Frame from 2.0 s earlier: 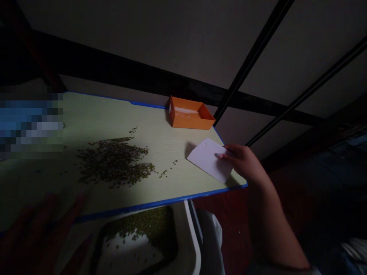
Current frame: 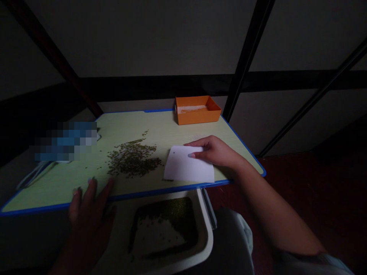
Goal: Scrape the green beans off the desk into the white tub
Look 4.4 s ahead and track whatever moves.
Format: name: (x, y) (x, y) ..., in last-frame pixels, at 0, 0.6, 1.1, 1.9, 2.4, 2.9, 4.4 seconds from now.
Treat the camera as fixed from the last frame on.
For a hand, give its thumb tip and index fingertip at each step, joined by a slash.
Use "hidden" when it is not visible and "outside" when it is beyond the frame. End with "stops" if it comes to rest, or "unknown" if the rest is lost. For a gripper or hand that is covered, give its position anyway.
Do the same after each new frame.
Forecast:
white plastic scraper: (189, 164) (193, 161) (192, 156) (189, 165) (188, 164) stops
right hand: (190, 156)/(183, 147) (195, 153)/(190, 142) (194, 148)/(192, 139) (192, 156)/(189, 147) (192, 155)/(188, 146) stops

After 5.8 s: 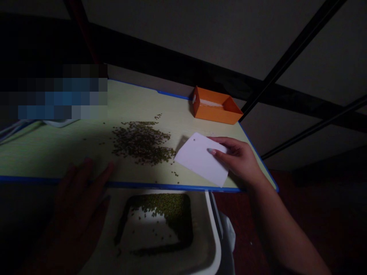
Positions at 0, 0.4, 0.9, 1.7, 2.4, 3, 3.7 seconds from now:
white plastic scraper: (202, 159) (203, 160) (206, 158) (203, 159) (200, 161) (192, 160) (178, 175)
right hand: (211, 151)/(208, 140) (210, 152)/(208, 141) (212, 150)/(211, 140) (210, 152)/(209, 140) (207, 154)/(205, 143) (199, 152)/(197, 141) (186, 166)/(179, 152)

